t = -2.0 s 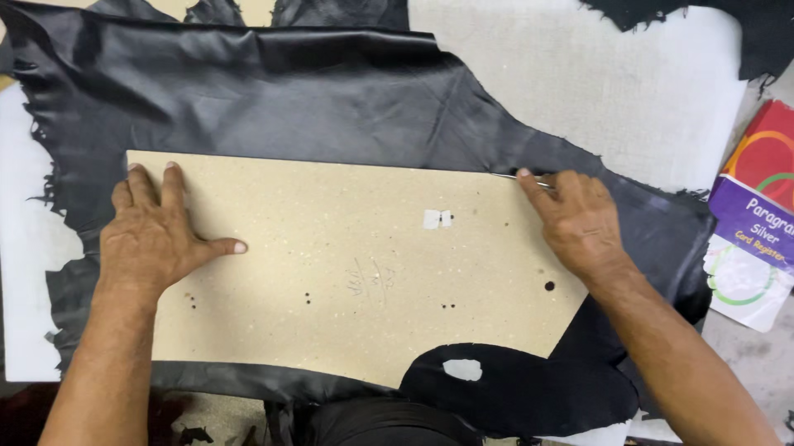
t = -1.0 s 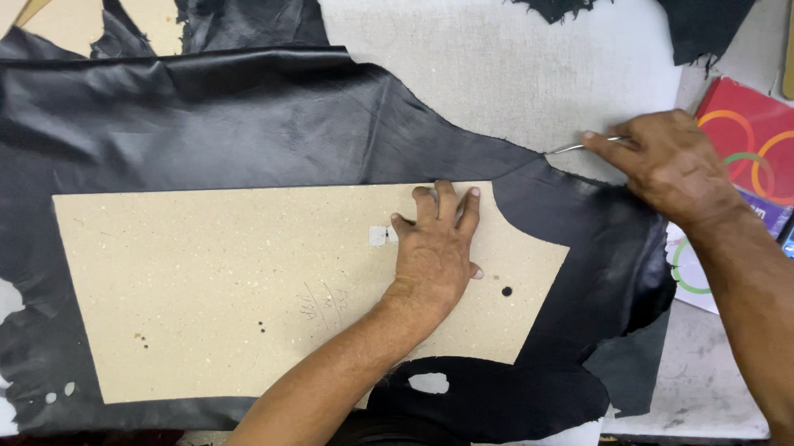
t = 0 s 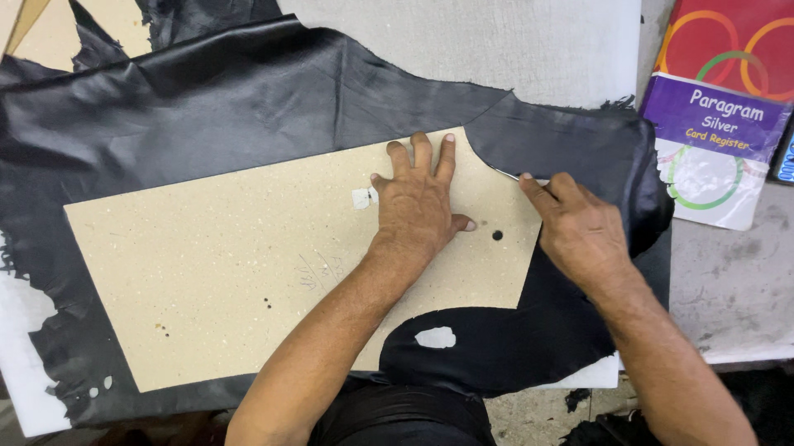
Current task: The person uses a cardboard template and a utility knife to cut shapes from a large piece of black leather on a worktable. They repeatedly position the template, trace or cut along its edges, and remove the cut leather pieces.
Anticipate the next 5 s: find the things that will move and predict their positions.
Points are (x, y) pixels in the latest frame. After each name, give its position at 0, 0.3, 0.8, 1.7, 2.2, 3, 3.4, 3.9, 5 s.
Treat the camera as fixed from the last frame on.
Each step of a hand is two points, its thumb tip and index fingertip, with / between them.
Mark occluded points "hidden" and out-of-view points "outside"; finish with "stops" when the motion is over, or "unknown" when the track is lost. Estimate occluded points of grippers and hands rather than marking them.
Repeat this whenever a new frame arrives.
metal utility knife: (533, 181) (598, 189) (574, 217) (507, 352) (446, 321) (385, 412) (228, 385) (184, 381) (399, 391)
left hand: (478, 231)/(449, 143) (471, 231)/(446, 151) (493, 275)/(495, 186) (458, 272)/(504, 179) (441, 237)/(512, 181) (413, 271)/(431, 218) (174, 350)/(165, 295) (192, 336)/(210, 268) (169, 339)/(184, 274)
right hand: (553, 209)/(525, 180) (623, 209)/(589, 184) (577, 238)/(582, 209) (509, 353)/(533, 326) (464, 308)/(482, 299) (398, 431)/(398, 398) (274, 384)/(250, 369) (232, 378)/(200, 366) (436, 391)/(417, 371)

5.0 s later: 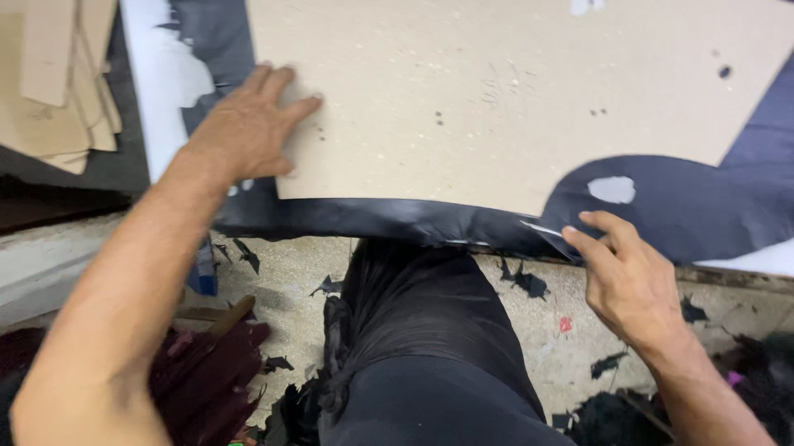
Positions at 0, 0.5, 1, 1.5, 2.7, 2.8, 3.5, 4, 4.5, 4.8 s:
metal utility knife: (564, 237) (295, 82) (301, 21) (301, 242) outside stops
yellow pen: hidden hidden hidden hidden hidden hidden hidden outside (508, 127) (507, 127)
thin black leather scrap: hidden hidden hidden hidden hidden hidden hidden (740, 69) (456, 135) (461, 136)
left hand: (288, 171)/(318, 100) (348, 60)/(341, 16) (350, 69)/(351, 26) (376, 38)/(378, 3) (311, 80)/outside (315, 82)/outside (314, 99)/(295, 14) (348, 89)/(341, 7) (376, 88)/(377, 24) (365, 73)/(385, 25)
right hand: (590, 252)/(574, 227) (305, 105)/(316, 81) (306, 40)/(312, 16) (323, 251)/(325, 228) outside outside outside (757, 99)/(748, 100) (480, 130)/(480, 118) (478, 126)/(482, 116)

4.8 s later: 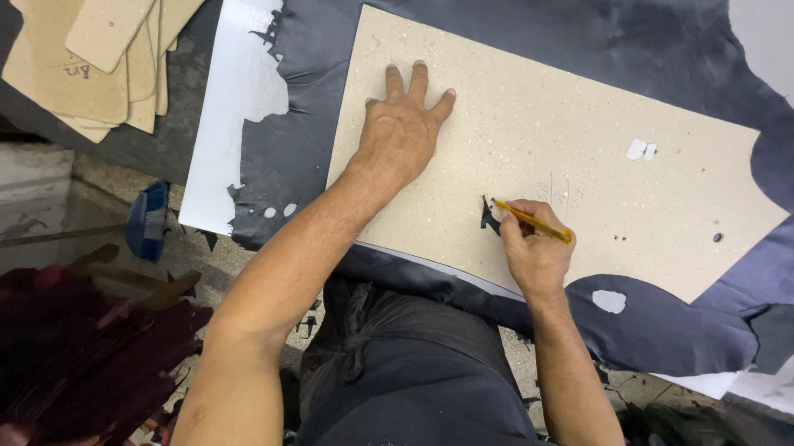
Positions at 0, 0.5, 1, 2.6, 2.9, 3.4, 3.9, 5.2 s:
large cardboard template: (546, 161) (546, 161) (546, 161) (546, 161) (546, 161) (530, 178) (612, 163) hidden
large black leather hide: (583, 37) (583, 37) (583, 37) (583, 37) (583, 37) (583, 37) (583, 37) (612, 9)
yellow pen: (532, 221) (530, 237) (446, 206) hidden hidden hidden hidden outside
thin black leather scrap: (493, 221) (493, 221) (493, 221) (493, 221) (493, 221) (503, 233) hidden hidden
left hand: (419, 130)/(450, 93) (432, 146)/(453, 96) (419, 97)/(447, 85) (470, 110)/(498, 38) (471, 109)/(490, 41) (476, 107)/(481, 57) (586, 81)/(591, 44) (295, 75)/(286, 50)
right hand: (508, 211)/(512, 203) (507, 222)/(510, 213) (412, 200)/(413, 187) (717, 263)/(740, 260) (545, 271)/(572, 252) (520, 257)/(536, 243) (619, 310)/(629, 310) (715, 321)/(725, 318)

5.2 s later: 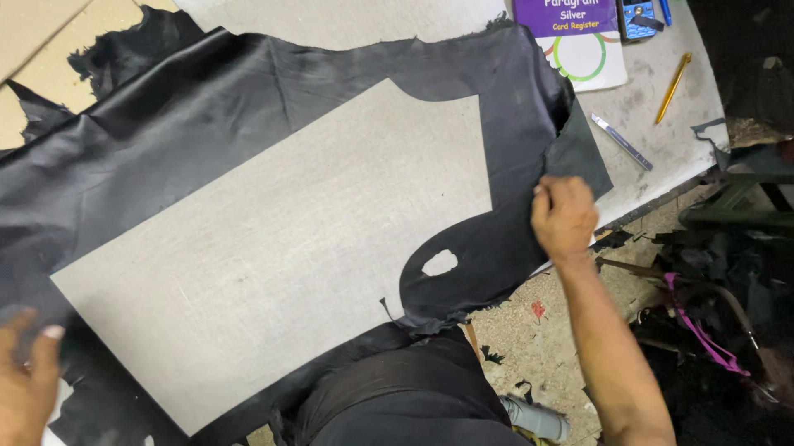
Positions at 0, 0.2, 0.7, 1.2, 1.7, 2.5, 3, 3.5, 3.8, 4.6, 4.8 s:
large black leather hide: (211, 111) (226, 118) (251, 120) (248, 131) (184, 175) (204, 171) (210, 180) (428, 262) (415, 254) (402, 249) (405, 237)
left hand: (80, 341)/(58, 333) (233, 358)/(218, 348) (349, 350)/(335, 351) (199, 434)/(173, 442) (189, 379)/(168, 392) (209, 348)/(203, 352) (201, 336)/(185, 341) (194, 328)/(181, 337) (134, 333)/(123, 338) (472, 251)/(451, 203) (492, 250)/(469, 195)
right hand: (541, 186)/(544, 179) (621, 149)/(630, 133) (594, 160)/(610, 152) (576, 184)/(581, 178) (512, 192)/(527, 169) (512, 205)/(528, 195) (538, 223)/(547, 201) (532, 200)/(552, 180) (456, 125)/(468, 74) (405, 90)/(410, 81) (392, 85)/(399, 78)

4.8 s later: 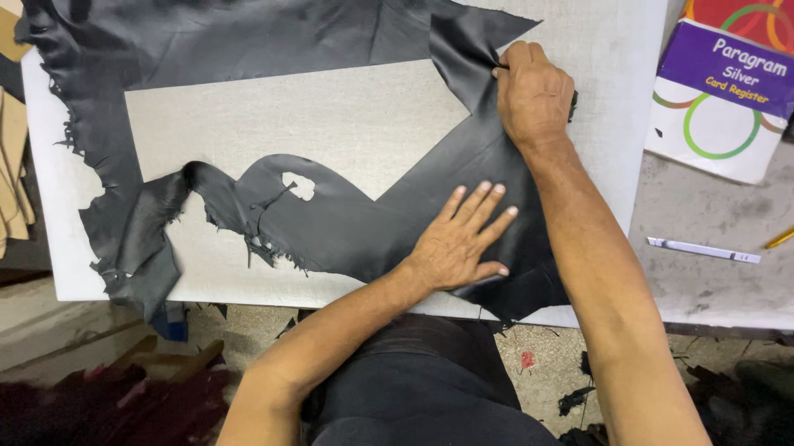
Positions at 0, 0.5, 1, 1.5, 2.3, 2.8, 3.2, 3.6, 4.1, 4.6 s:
large black leather hide: (422, 217) (424, 218) (396, 238) (401, 242) (412, 207) stops
small curved cardboard template with a hole: hidden hidden hidden outside outside outside (29, 141) (281, 222) (392, 233) (370, 240)
rounded rectangular cardboard template: hidden hidden hidden hidden hidden hidden (64, 192) (38, 184) stops
left hand: (505, 277)/(513, 213) (524, 311)/(550, 253) (274, 237)/(232, 198) (267, 251)/(250, 211) (13, 171)/outside outside outside (260, 250)/(257, 245) (252, 243)/(254, 225) (274, 226)/(276, 214)

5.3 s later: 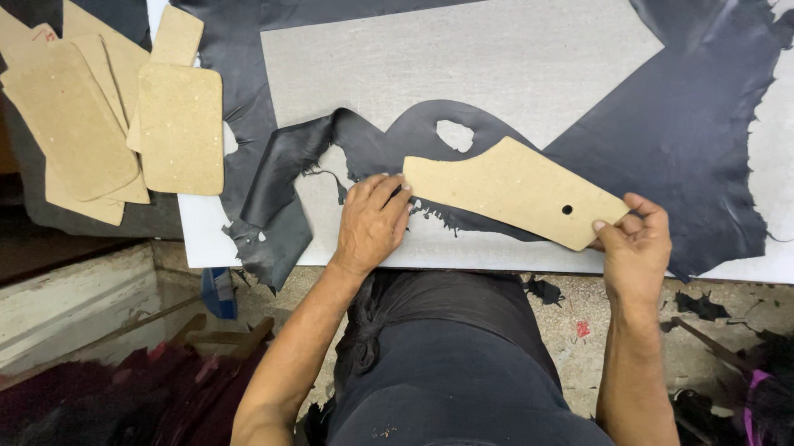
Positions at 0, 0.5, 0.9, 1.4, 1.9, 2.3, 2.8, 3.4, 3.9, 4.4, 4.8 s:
metal utility knife: outside outside outside outside (662, 147) (497, 118) (428, 150) (452, 32) (440, 151) (560, 89) (532, 146)
small curved cardboard template with a hole: (515, 190) (503, 183) (501, 183) (484, 181) (509, 178) stops
left hand: (403, 206)/(406, 186) (402, 190)/(403, 169) (402, 193)/(399, 173) (383, 194)/(382, 176) (491, 242)/(483, 215) (504, 201)/(451, 161) (512, 204)/(459, 162) (513, 207)/(455, 167) (515, 210)/(451, 169) (515, 211)/(468, 163) (506, 209)/(486, 152)
right hand: (600, 221)/(619, 200) (584, 216)/(611, 193) (575, 232)/(595, 209) (629, 220)/(650, 194) unknown

